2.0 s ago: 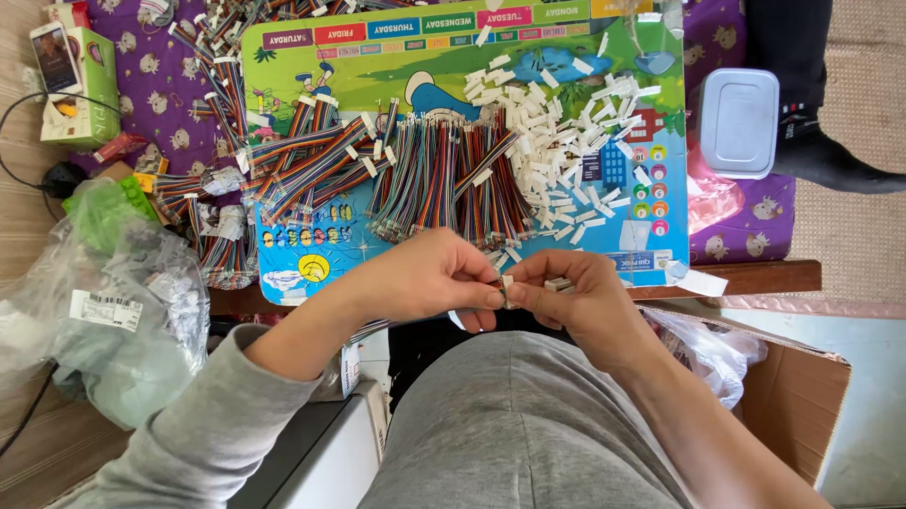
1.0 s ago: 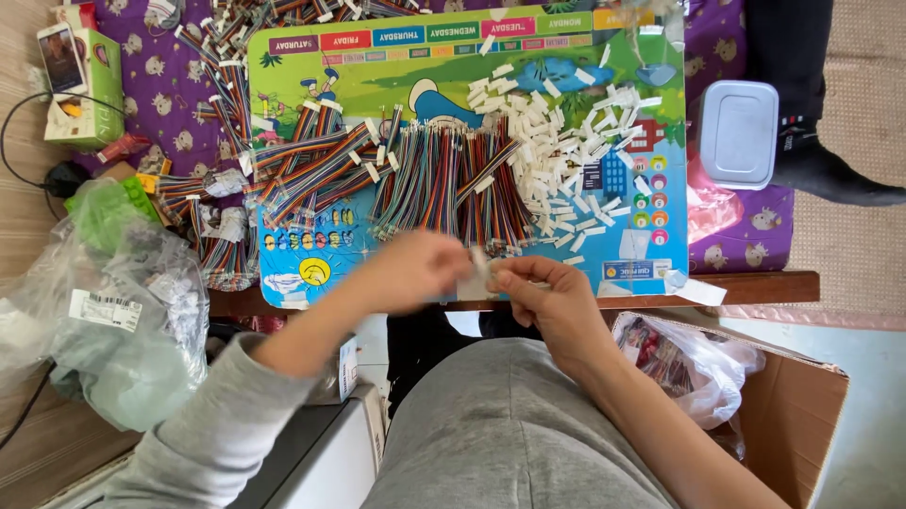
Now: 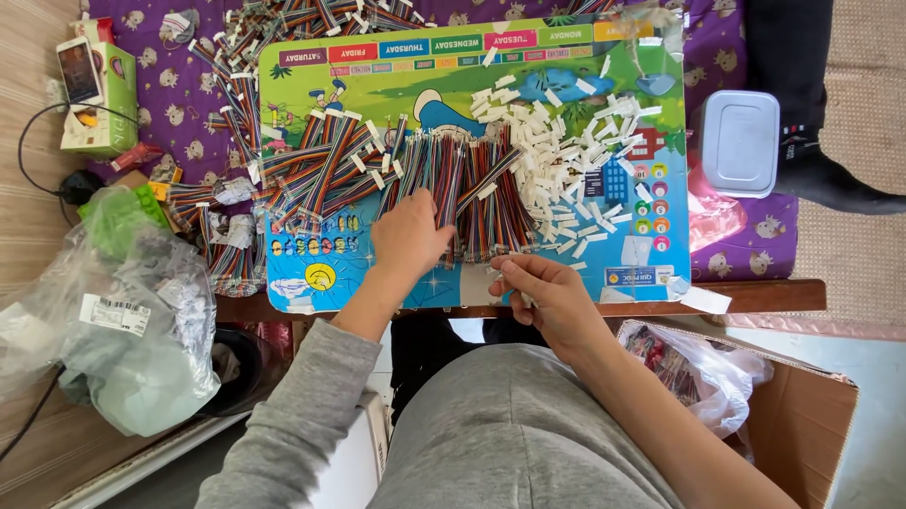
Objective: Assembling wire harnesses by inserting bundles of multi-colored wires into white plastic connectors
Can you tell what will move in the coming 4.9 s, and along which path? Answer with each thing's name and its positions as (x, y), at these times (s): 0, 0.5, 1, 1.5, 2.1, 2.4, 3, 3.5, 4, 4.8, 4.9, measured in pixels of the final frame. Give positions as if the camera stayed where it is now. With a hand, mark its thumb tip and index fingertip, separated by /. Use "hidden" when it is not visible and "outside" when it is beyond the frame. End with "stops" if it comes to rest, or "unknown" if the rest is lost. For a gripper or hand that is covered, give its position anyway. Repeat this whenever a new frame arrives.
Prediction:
multicolored ribbon wire bundle: hidden (506, 188) (458, 238) (475, 310) (473, 310) (472, 315) (469, 317) (459, 310) (453, 332) (437, 331) (437, 327)
white plastic connector: hidden hidden hidden hidden hidden hidden hidden hidden (526, 272) (526, 299) (532, 301)
left hand: (452, 231)/(431, 216) (505, 247)/(507, 235) (443, 162)/(460, 163) (532, 265)/(522, 283) (518, 268)/(524, 274) (519, 273)/(523, 281) (516, 275)/(518, 281) (508, 270)/(513, 269) (519, 314)/(523, 307) (505, 330)/(507, 328) (504, 329)/(507, 327)
right hand: (505, 264)/(494, 262) (497, 263)/(490, 263) (492, 312)/(484, 314) (534, 223)/(511, 239) (539, 243)/(516, 243) (527, 237)/(511, 244) (508, 231)/(498, 251) (537, 233)/(508, 247) (528, 280)/(509, 251) (533, 303)/(521, 292) (542, 306)/(527, 294)

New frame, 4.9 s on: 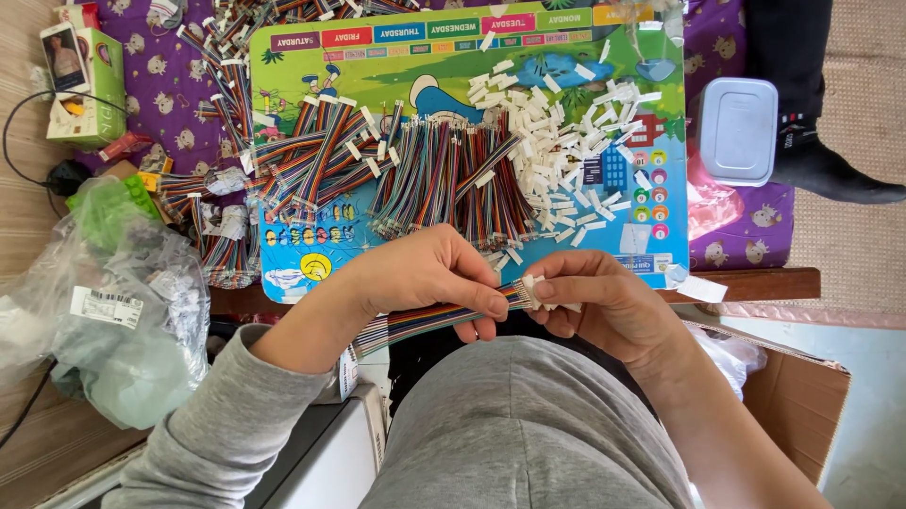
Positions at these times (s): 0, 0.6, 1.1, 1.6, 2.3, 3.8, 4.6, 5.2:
multicolored ribbon wire bundle: (436, 315) (434, 305) (437, 288) (433, 290) (431, 294) (446, 283) (454, 254) (452, 254)
white plastic connector: (532, 288) (532, 284) (538, 278) (533, 282) (525, 289) (515, 269) (514, 253) (509, 249)
left hand: (505, 317)/(508, 315) (507, 310)/(508, 311) (509, 298)/(513, 300) (504, 304)/(510, 304) (500, 304)/(510, 307) (497, 269)/(494, 298) (490, 266)/(479, 282) (491, 251)/(491, 278)
right hand: (542, 294)/(527, 282) (542, 289)/(528, 277) (539, 285)/(527, 269) (537, 294)/(528, 276) (525, 292)/(517, 281) (516, 271)/(513, 265) (513, 254)/(512, 246) (510, 247)/(507, 241)

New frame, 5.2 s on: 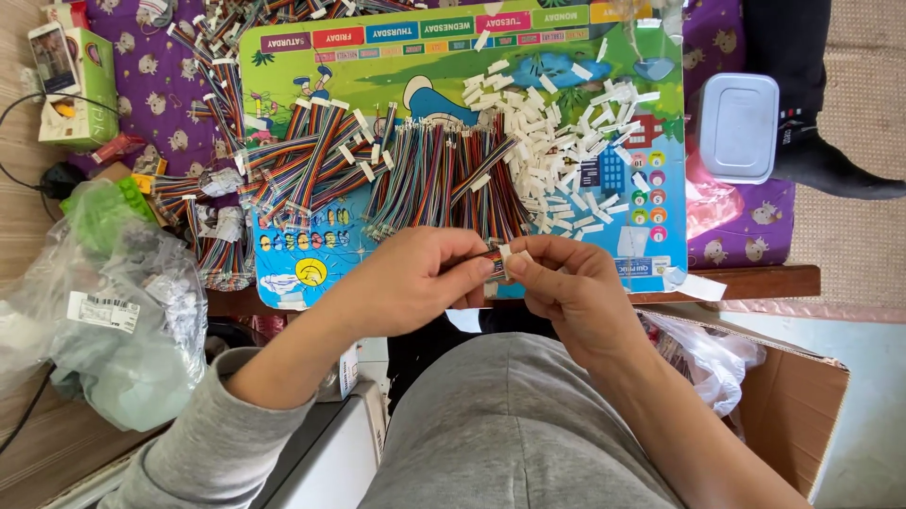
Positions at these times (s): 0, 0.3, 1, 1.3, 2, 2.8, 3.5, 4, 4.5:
multicolored ribbon wire bundle: (446, 274) (448, 275) (447, 279) (450, 272) (305, 104) stops
multicolored ribbon wire bundle: hidden hidden hidden hidden hidden (465, 184) (458, 215) (454, 236) (469, 312)
white plastic connector: (505, 260) (506, 259) (509, 260) (510, 258) (319, 49) stops
left hand: (487, 265)/(487, 292) (481, 257)/(471, 272) (475, 240)/(478, 256) (484, 247)/(478, 259) (442, 246)/(426, 275) (490, 255)/(474, 267) (487, 217)/(499, 211) (447, 166)/(466, 172) (520, 268)/(516, 283)
right hand: (507, 259)/(503, 251) (510, 259)/(504, 251) (512, 259)/(506, 250) (511, 258)/(507, 251) (532, 239)/(518, 239) (493, 244)/(474, 252) (495, 267)/(489, 271) (503, 297)/(489, 302) (519, 228)/(503, 229)

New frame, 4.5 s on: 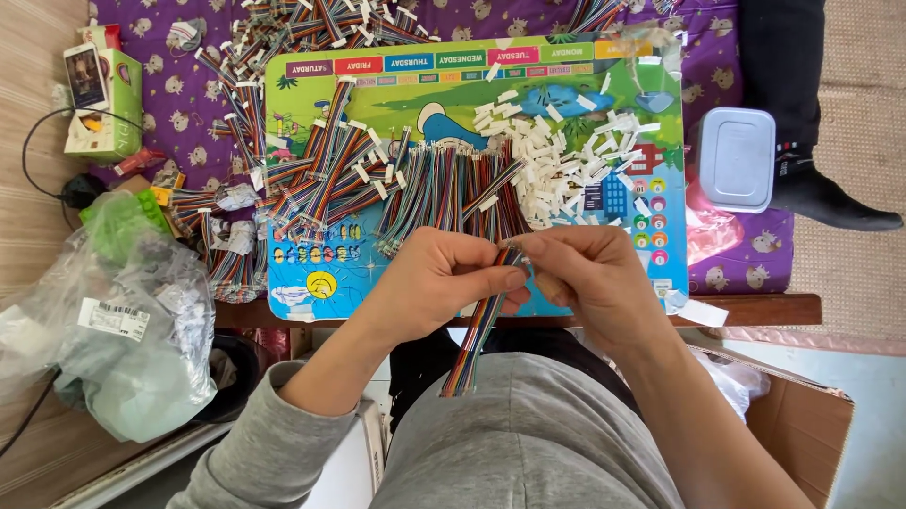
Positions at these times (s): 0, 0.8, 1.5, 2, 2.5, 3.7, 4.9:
multicolored ribbon wire bundle: (478, 322) (476, 328) (475, 335) (470, 339) (472, 330) (449, 314) (437, 316)
white plastic connector: hidden hidden hidden hidden hidden (520, 272) (524, 295)
left hand: (529, 280)/(525, 294) (517, 279)/(517, 285) (521, 288)/(522, 290) (516, 287)/(514, 295) (517, 282)/(522, 293) (502, 288)/(510, 286) (507, 307)/(505, 313)
right hand: (528, 244)/(512, 245) (534, 233)/(524, 257) (516, 234)/(521, 274) (518, 237)/(511, 270) (522, 236)/(526, 275) (534, 269)/(517, 270) (533, 299)/(518, 281)

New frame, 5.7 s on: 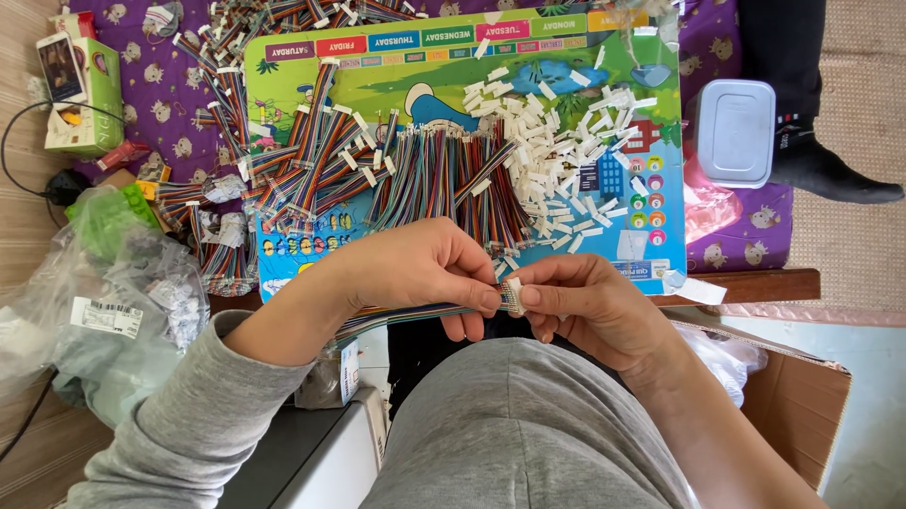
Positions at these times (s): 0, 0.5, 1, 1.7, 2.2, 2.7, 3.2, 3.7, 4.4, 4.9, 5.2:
multicolored ribbon wire bundle: (422, 310) (424, 308) (442, 300) (448, 275) (332, 140) (328, 148) stops
multicolored ribbon wire bundle: hidden hidden hidden hidden hidden hidden hidden (506, 229) (519, 209) (472, 235) (502, 294)
white plastic connector: (514, 296) (510, 274) (505, 285) (502, 264) (380, 121) stops
left hand: (497, 303)/(505, 312) (497, 294)/(501, 305) (487, 288)/(487, 315) (491, 267)/(480, 296) (473, 241)/(458, 260) (499, 239)/(458, 235) (515, 256)/(495, 253) (522, 278)/(523, 277) (528, 263)/(528, 252) (462, 167)/(480, 165) (543, 262)/(542, 265)
right hand: (525, 297)/(513, 280) (516, 277)/(514, 268) (508, 288)/(506, 279) (502, 264)/(501, 259) (504, 247)/(500, 244) (530, 236)/(519, 241) (515, 232)/(502, 264) (505, 297)/(508, 313) (518, 283)/(507, 296) (505, 310)/(509, 336) (544, 211)/(559, 271)

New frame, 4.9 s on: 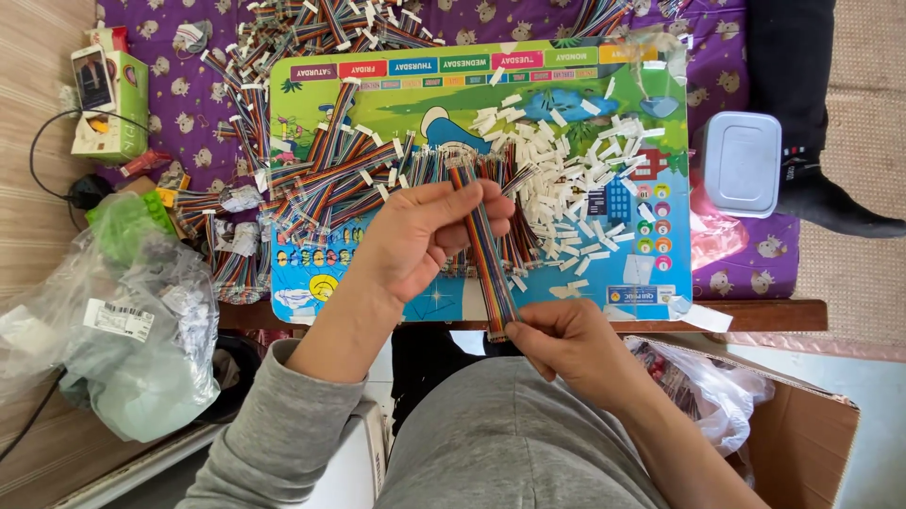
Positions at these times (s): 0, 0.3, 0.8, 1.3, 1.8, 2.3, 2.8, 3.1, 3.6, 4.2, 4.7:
multicolored ribbon wire bundle: (483, 254) (511, 312) (495, 324) (466, 305) (463, 333) (459, 334) (438, 325) (439, 324) (436, 323) (434, 329) (455, 318)
white plastic connector: hidden hidden hidden hidden (532, 295) (527, 307) (525, 308) (524, 310) (523, 305) (516, 311) (513, 308)
left hand: (477, 190)/(494, 188) (551, 283)/(551, 286) (540, 298)/(537, 300) (510, 277)/(515, 287) (522, 317)/(527, 318) (514, 328)/(520, 330) (500, 324)/(504, 330) (502, 324)/(506, 329) (502, 321)/(507, 324) (504, 321)/(507, 329) (499, 313)/(494, 337)
right hand: (512, 329)/(516, 354) (554, 235)/(566, 293) (531, 238)/(518, 259) (545, 287)/(540, 223) (527, 283)/(519, 268) (525, 312)/(513, 267) (536, 312)/(524, 296) (538, 316)/(525, 298) (531, 312)/(521, 296) (520, 317)/(515, 306) (515, 314)/(514, 306)

